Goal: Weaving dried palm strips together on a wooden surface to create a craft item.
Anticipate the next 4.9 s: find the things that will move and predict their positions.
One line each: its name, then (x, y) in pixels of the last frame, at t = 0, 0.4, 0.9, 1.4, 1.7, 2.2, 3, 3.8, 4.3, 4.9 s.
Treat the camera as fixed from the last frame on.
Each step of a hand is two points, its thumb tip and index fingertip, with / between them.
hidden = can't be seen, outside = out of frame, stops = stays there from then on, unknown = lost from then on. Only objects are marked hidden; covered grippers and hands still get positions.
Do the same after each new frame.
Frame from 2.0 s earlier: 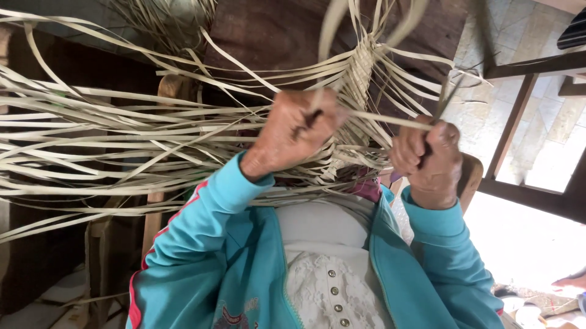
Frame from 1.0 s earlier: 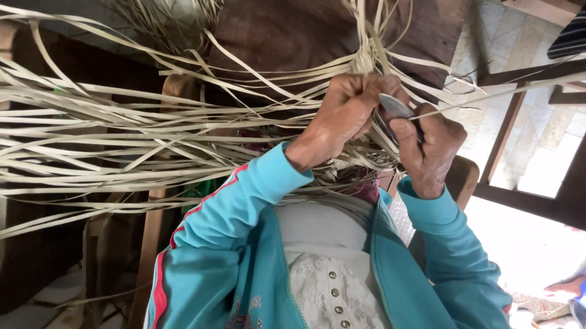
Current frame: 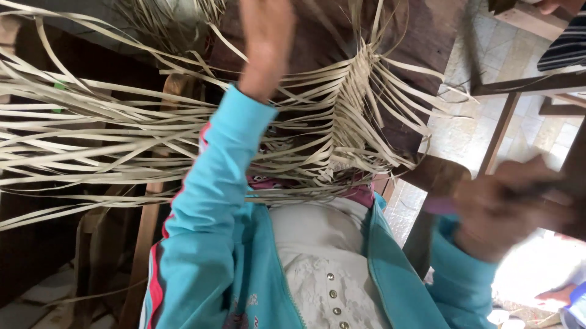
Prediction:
knife with purple handle: (504, 195) (406, 115) (393, 100) (379, 84) (366, 35) (403, 51) (422, 50) (440, 66) (440, 67) (454, 47)
long dried palm strip: (334, 35) outside (405, 34) (368, 49) (377, 51) (360, 56) (366, 46) (413, 48) (390, 47) (420, 45)
left hand: outside/(325, 2) (368, 36)/(402, 28) outside (337, 48)/(342, 35) (345, 53)/(351, 48) (319, 34)/(328, 40) (393, 49)/(400, 43) (367, 40)/(383, 30) (322, 27)/(325, 4) (395, 19)/(418, 31)
right hand: (520, 194)/(522, 196) (369, 117)/(370, 128) outside (378, 104)/(379, 123) (373, 50)/(364, 81) (401, 67)/(383, 102) (422, 56)/(404, 99) (449, 65)/(422, 87) (449, 75)/(415, 103) (442, 56)/(422, 90)

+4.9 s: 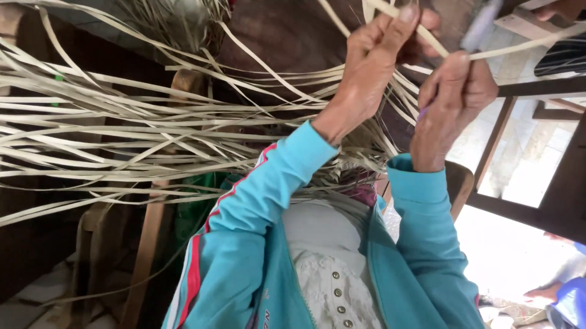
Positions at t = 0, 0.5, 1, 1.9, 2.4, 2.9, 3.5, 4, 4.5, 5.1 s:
knife with purple handle: (469, 48) (362, 112) (397, 111) (465, 110) (410, 168) (412, 264) (437, 148) (391, 146) (365, 157) (398, 172)
long dried palm strip: (435, 44) (399, 114) (346, 41) (393, 88) (354, 108) (340, 100) (460, 74) (448, 115) (421, 109) (401, 109)
left hand: (412, 17)/(432, 31) outside/(384, 13) (368, 14)/(380, 27) (399, 31)/(389, 65) outside/(361, 10) (419, 58)/(418, 69) (399, 149)/(388, 169) (380, 165)/(371, 170) (354, 179)/(350, 183) (315, 216)/(327, 212)
right hand: (456, 56)/(433, 89) (358, 121)/(376, 142) (404, 241)/(403, 249) (368, 90)/(402, 100) (347, 165)/(375, 169) (438, 270)/(441, 282) (453, 132)/(426, 151) (392, 155)/(384, 180) (371, 168)/(374, 178) (396, 182)/(392, 201)

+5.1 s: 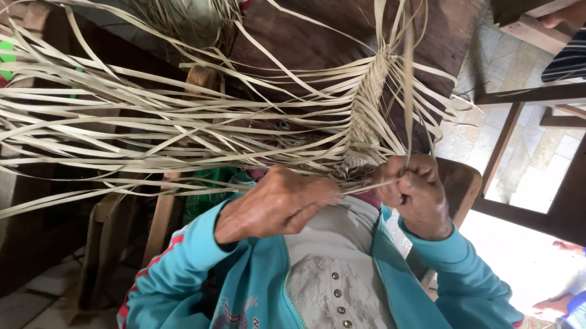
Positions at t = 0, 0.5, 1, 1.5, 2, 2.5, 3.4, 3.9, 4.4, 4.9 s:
knife with purple handle: (405, 164) (391, 152) (378, 140) (428, 132) (367, 139) (379, 147) (403, 161) (414, 147) (475, 184) (459, 155)
long dried palm strip: (408, 101) (406, 90) (391, 94) (390, 154) (374, 116) (376, 181) (316, 52) (342, 67) (299, 80) (229, 73)
left hand: (323, 204)/(335, 202) (331, 192)/(336, 161) (368, 163)/(356, 169) (307, 188)/(294, 200) (363, 159)/(355, 171) (333, 202)/(317, 217) (324, 72)/(342, 60) (336, 39)/(360, 25) unknown
right hand: (403, 174)/(398, 194) (391, 151)/(400, 178) (374, 148)/(383, 169) (428, 128)/(419, 161) (371, 149)/(375, 169) (405, 149)/(408, 176) (388, 152)/(379, 143) (388, 162)/(385, 168) (443, 185)/(448, 167) (404, 156)/(395, 154)

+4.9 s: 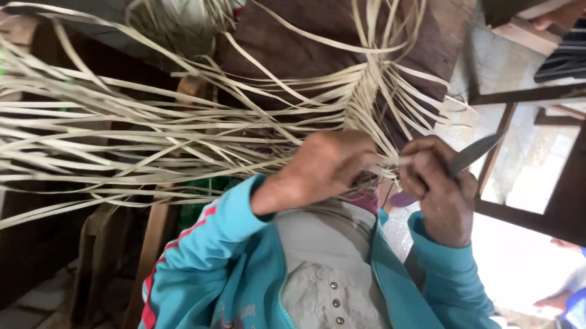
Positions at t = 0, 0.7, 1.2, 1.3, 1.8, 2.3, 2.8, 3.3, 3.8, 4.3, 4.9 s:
knife with purple handle: (455, 164) (414, 163) (409, 153) (407, 154) (408, 153) (410, 156) (405, 158) (400, 163) (393, 163) (396, 164) (398, 166)
long dried palm strip: (224, 84) (231, 89) (240, 93) (241, 93) (246, 91) (247, 90) (247, 90) (245, 89) (244, 90) stops
left hand: (365, 158)/(369, 164) (372, 160)/(387, 148) (378, 166)/(392, 152) (377, 165)/(391, 151) (382, 163)/(395, 154) (382, 164)/(399, 157) (386, 162)/(397, 160) (384, 159)/(393, 164) (378, 155)/(385, 159) (378, 160)/(389, 163) (380, 162)/(386, 167)
right hand: (400, 165)/(391, 163) (406, 194)/(398, 163) (408, 189)/(395, 156) (407, 189)/(396, 155) (406, 190)/(395, 156) (408, 192)/(395, 161) (401, 192)/(399, 160) (398, 194)/(399, 163) (395, 193)/(404, 160) (401, 195)/(408, 161) (405, 191)/(401, 156)

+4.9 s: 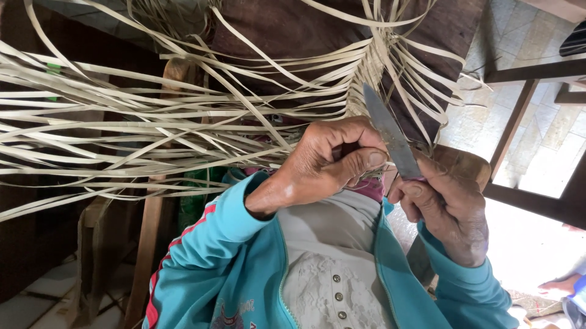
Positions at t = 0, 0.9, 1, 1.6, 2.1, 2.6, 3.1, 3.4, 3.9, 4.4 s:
knife with purple handle: (403, 157) (400, 156) (403, 157) (406, 155) (407, 153) (404, 155) (399, 164) (399, 167) (397, 170) (467, 146)
right hand: (410, 184)/(406, 146) (407, 186)/(403, 150) (410, 188)/(409, 149) (407, 187)/(400, 150) (407, 188)/(401, 151) (406, 188)/(405, 148) (402, 197)/(410, 159) (402, 198)/(409, 160) (394, 198)/(410, 170) (423, 170)/(408, 163)

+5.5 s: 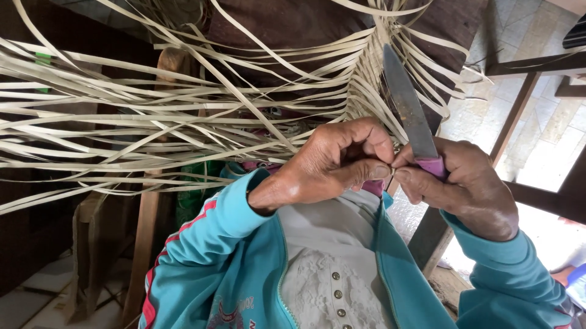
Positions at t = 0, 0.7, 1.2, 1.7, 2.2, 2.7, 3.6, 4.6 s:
knife with purple handle: (420, 137) (414, 139) (405, 147) (397, 144) stops
left hand: (386, 166)/(389, 163) (386, 165)/(386, 164) (384, 171)/(382, 166) (378, 166)/(375, 166) stops
right hand: (400, 174)/(394, 172) (396, 174)/(394, 172) (387, 179)/(394, 179) (383, 176)/(391, 182) (382, 177)/(398, 191) (380, 178)/(390, 186) (389, 175)/(389, 187) (381, 178)/(394, 189)

